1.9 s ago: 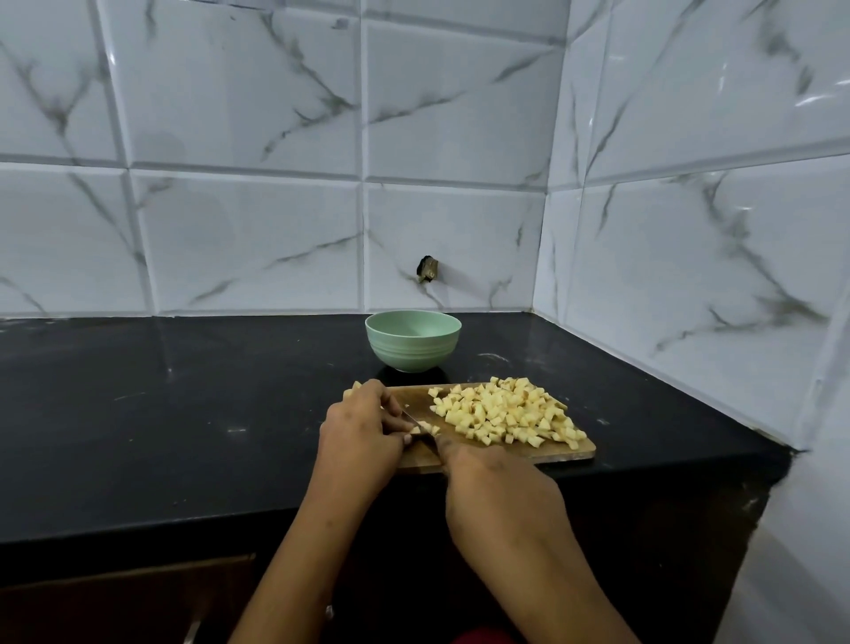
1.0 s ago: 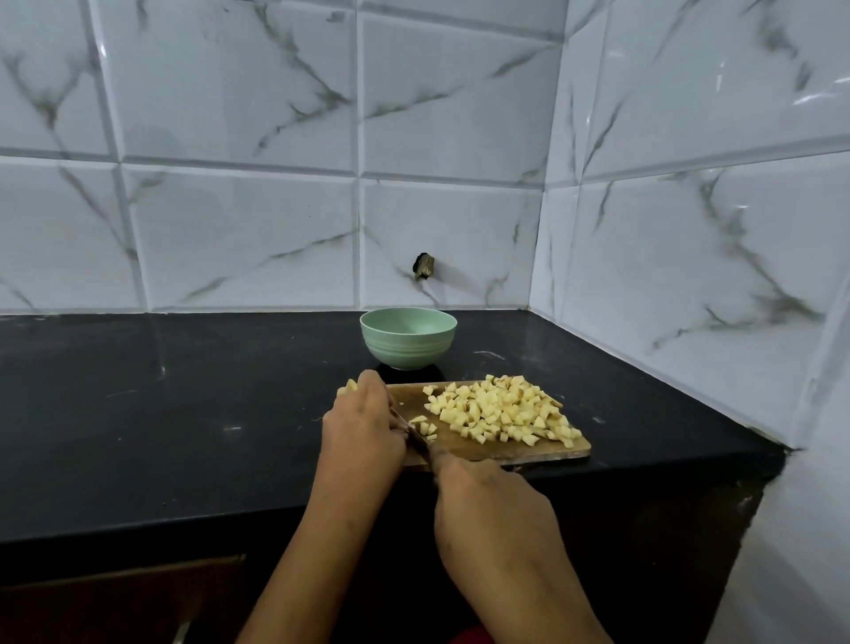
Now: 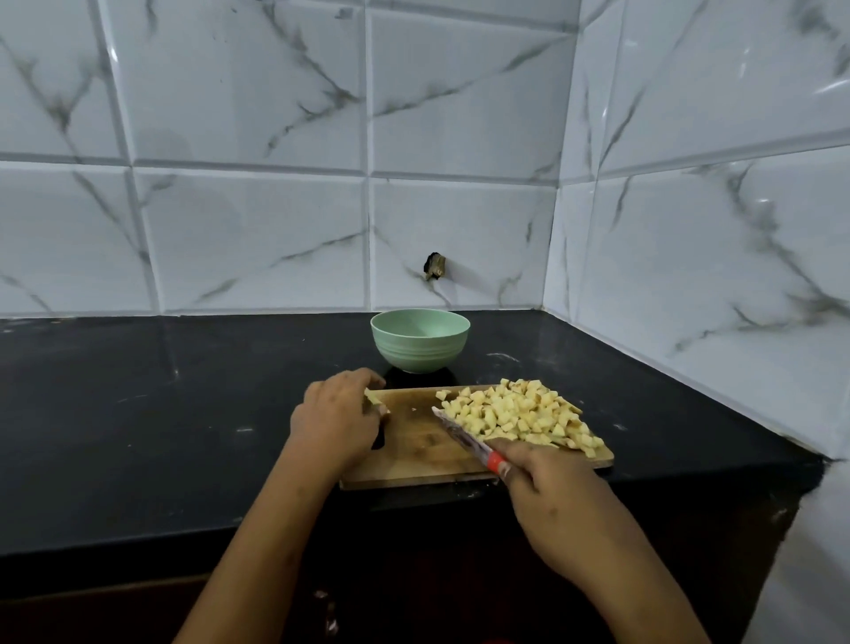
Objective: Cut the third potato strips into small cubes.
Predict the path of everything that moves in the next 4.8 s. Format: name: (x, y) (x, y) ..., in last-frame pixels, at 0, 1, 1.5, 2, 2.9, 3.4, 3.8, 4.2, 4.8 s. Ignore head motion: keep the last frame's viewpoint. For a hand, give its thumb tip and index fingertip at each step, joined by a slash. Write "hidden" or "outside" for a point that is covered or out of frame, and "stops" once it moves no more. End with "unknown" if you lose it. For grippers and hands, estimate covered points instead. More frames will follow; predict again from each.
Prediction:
red-handled knife: (483, 453) (475, 450) (413, 383) (473, 430) (496, 431) (466, 458) (457, 457) (451, 450) (442, 438)
potato half: (373, 402) (424, 420) (430, 431) (437, 442) (437, 443) (429, 442) stops
left hand: (378, 399)/(383, 377) (411, 431)/(435, 372) (414, 390)/(411, 396) (427, 420)/(443, 401) (447, 437)/(434, 402) (440, 444)/(434, 400) (427, 438)/(427, 396) (431, 443)/(427, 405) (424, 444)/(420, 411)
right hand: (502, 450)/(480, 423) (484, 442)/(468, 404) (439, 416)/(431, 362) (481, 430)/(471, 391) (511, 424)/(496, 387) (474, 452)/(466, 409) (468, 453)/(452, 408) (447, 457)/(433, 434) (454, 443)/(436, 412)

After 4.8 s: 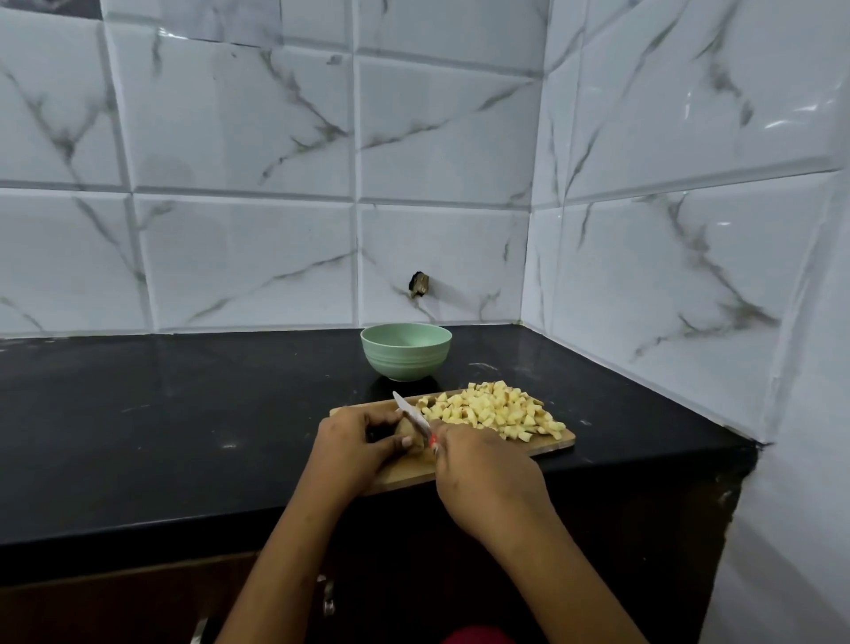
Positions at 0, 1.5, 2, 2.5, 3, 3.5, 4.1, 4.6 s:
red-handled knife: (426, 430) (414, 423) (432, 467) (426, 438) (413, 438) (403, 422) (424, 434) (444, 444)
left hand: (411, 439)/(407, 411) (403, 438)/(406, 415) (405, 437)/(397, 408) (402, 434)/(401, 411) (400, 432)/(402, 417) (399, 433)/(399, 416) (387, 429)/(394, 415) (381, 420)/(395, 406)
right hand: (437, 433)/(421, 408) (424, 434)/(410, 415) (439, 470)/(415, 445) (431, 432)/(417, 410) (424, 445)/(408, 395) (422, 435)/(403, 404) (412, 451)/(394, 428) (447, 442)/(425, 419)

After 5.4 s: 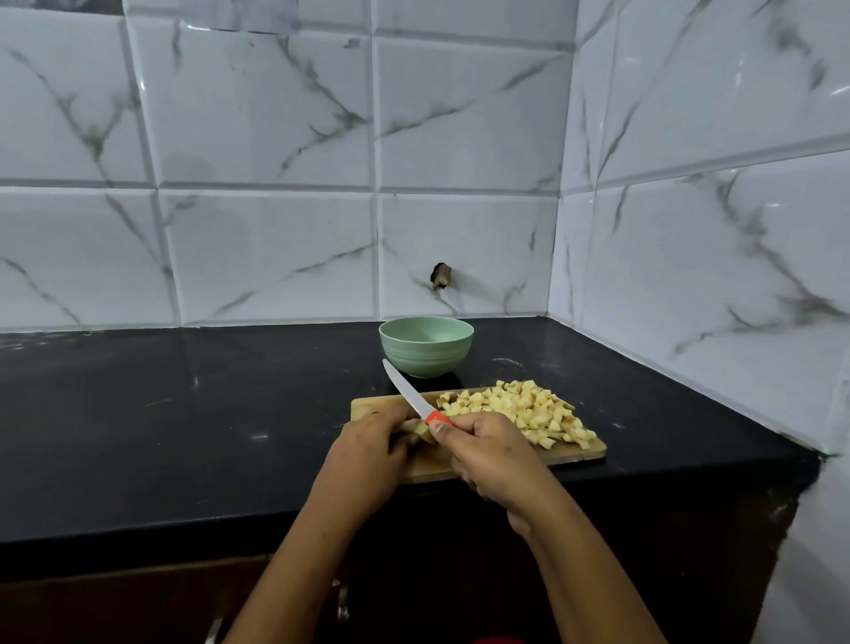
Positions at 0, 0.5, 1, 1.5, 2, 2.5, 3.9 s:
red-handled knife: (429, 413) (462, 387) (467, 390) (470, 393) (464, 444) (460, 442) (441, 429)
potato slice: hidden (437, 413) (437, 413) (441, 425) (436, 439) (436, 440) (428, 442)
left hand: (414, 430)/(428, 406) (434, 420)/(435, 398) (401, 405)/(435, 386) (435, 421)/(430, 411) (440, 426)/(439, 422) (438, 429)/(437, 426) (422, 425)/(415, 420)
right hand: (434, 417)/(418, 442) (470, 393)/(456, 397) (476, 397)/(463, 396) (477, 399)/(461, 394) (482, 459)/(465, 404) (488, 467)/(463, 398) (480, 457)/(447, 397)

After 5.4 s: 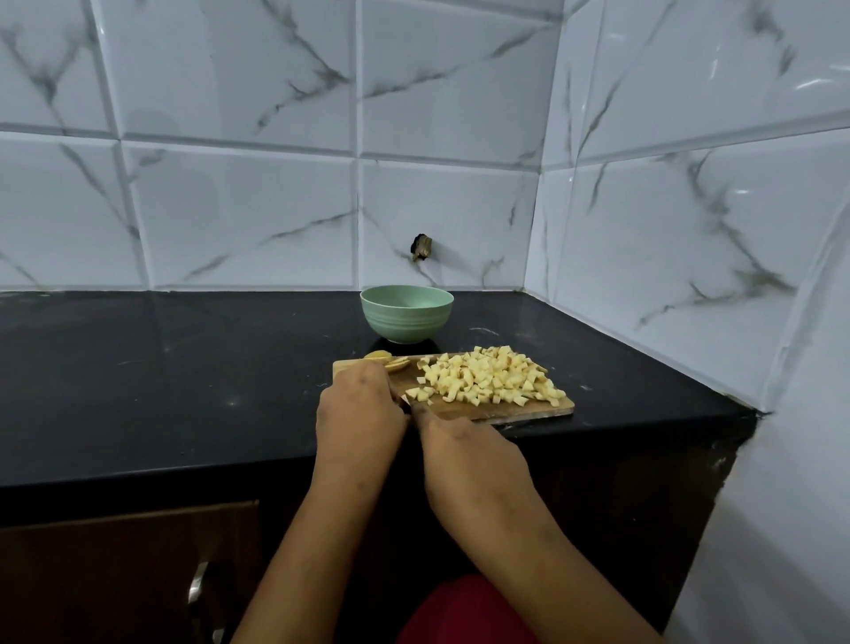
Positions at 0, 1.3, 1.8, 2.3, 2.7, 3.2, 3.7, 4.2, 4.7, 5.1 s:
red-handled knife: (409, 409) (436, 405) (419, 407) (411, 406) (427, 399) (403, 396) (435, 421) (464, 401) (459, 411) (471, 398)
left hand: (385, 389)/(387, 391) (394, 381)/(394, 371) (389, 379)/(395, 376) (391, 382)/(387, 383) (392, 378)/(392, 373) (385, 375)/(386, 380) (395, 384)/(401, 378) (403, 369)/(417, 366) (385, 370)/(397, 355) (396, 362)/(402, 349)
right hand: (430, 435)/(410, 387) (446, 407)/(427, 373) (436, 427)/(414, 371) (433, 444)/(411, 376) (450, 404)/(423, 354) (422, 423)/(410, 396) (456, 433)/(429, 380) (477, 406)/(456, 368) (469, 411)/(451, 379) (480, 401)/(465, 368)

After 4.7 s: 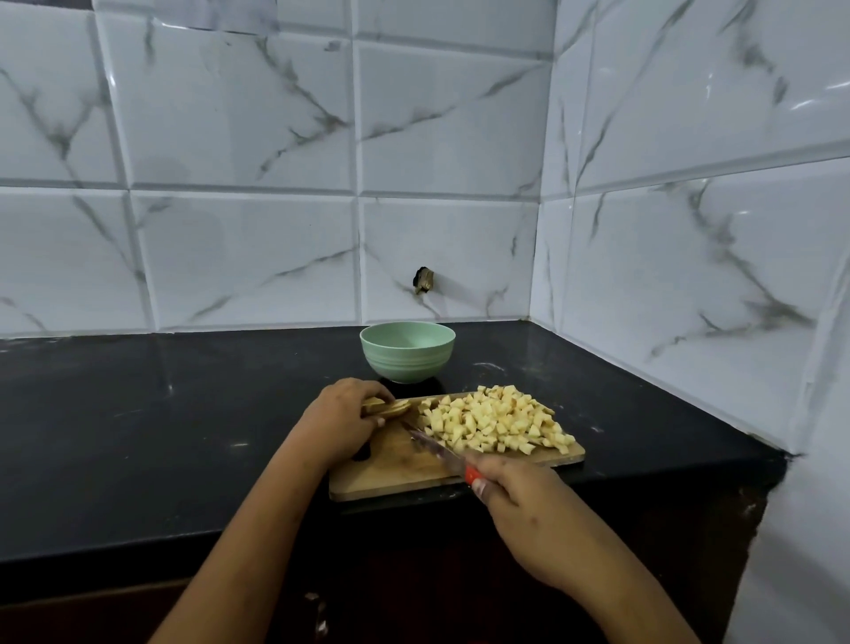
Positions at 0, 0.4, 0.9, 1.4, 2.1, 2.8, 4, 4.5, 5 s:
red-handled knife: (460, 466) (472, 450) (465, 451) (456, 448) (465, 454) (465, 447) (448, 452) (425, 446) (407, 452)
left hand: (384, 416)/(397, 399) (395, 409)/(402, 393) (394, 419)/(390, 414) (397, 420)/(410, 415) (391, 383)/(391, 383) (390, 370)/(400, 374) (403, 443)/(402, 426) (391, 447)/(407, 436) (393, 441)/(397, 432)
right hand: (470, 466)/(450, 429) (482, 454)/(465, 416) (470, 453)/(455, 416) (464, 455)/(452, 421) (470, 458)/(454, 425) (472, 446)/(455, 413) (460, 447)/(439, 408) (470, 482)/(431, 406) (439, 496)/(412, 414)

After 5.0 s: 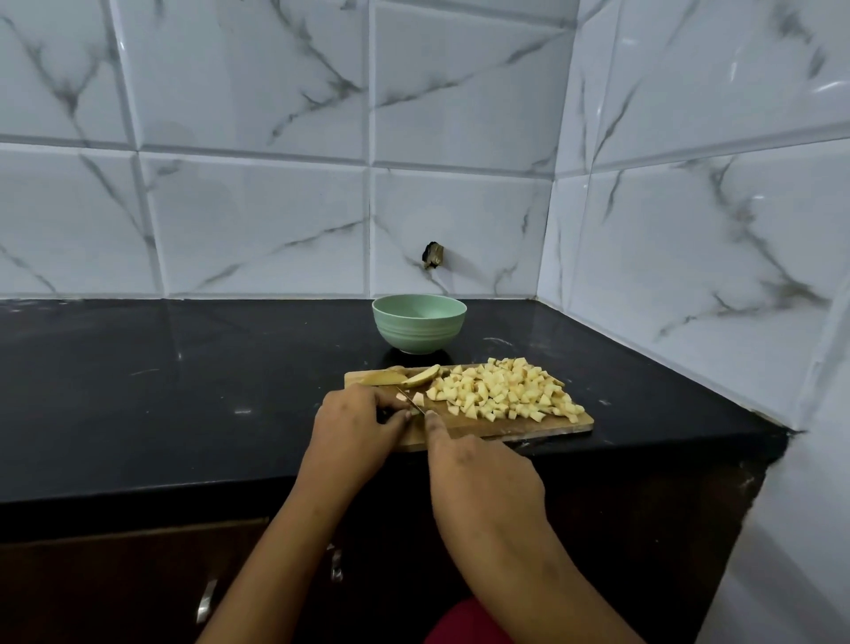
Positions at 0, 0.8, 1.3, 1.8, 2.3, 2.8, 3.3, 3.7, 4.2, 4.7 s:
red-handled knife: (424, 413) (423, 417) (434, 423) (441, 414) (423, 419) (486, 401) (498, 405) (490, 403) (494, 404) (480, 399)
potato slice: (422, 376) (422, 376) (422, 376) (422, 376) (422, 376) (422, 376) (422, 376) (426, 373) (420, 354) (412, 408)
left hand: (408, 404)/(411, 396) (405, 406)/(411, 402) (412, 404)/(417, 400) (412, 410)/(419, 404) (406, 410)/(413, 409) (414, 393)/(424, 384) (426, 397)/(428, 383) (420, 372)/(426, 357) (413, 342)/(404, 349) (412, 376)/(383, 400)
right hand: (454, 456)/(429, 378) (456, 463)/(427, 383) (466, 454)/(434, 400) (479, 450)/(448, 377) (443, 460)/(425, 393) (503, 405)/(482, 362) (508, 409)/(491, 376) (499, 409)/(485, 372) (502, 413)/(484, 376) (495, 402)/(471, 369)

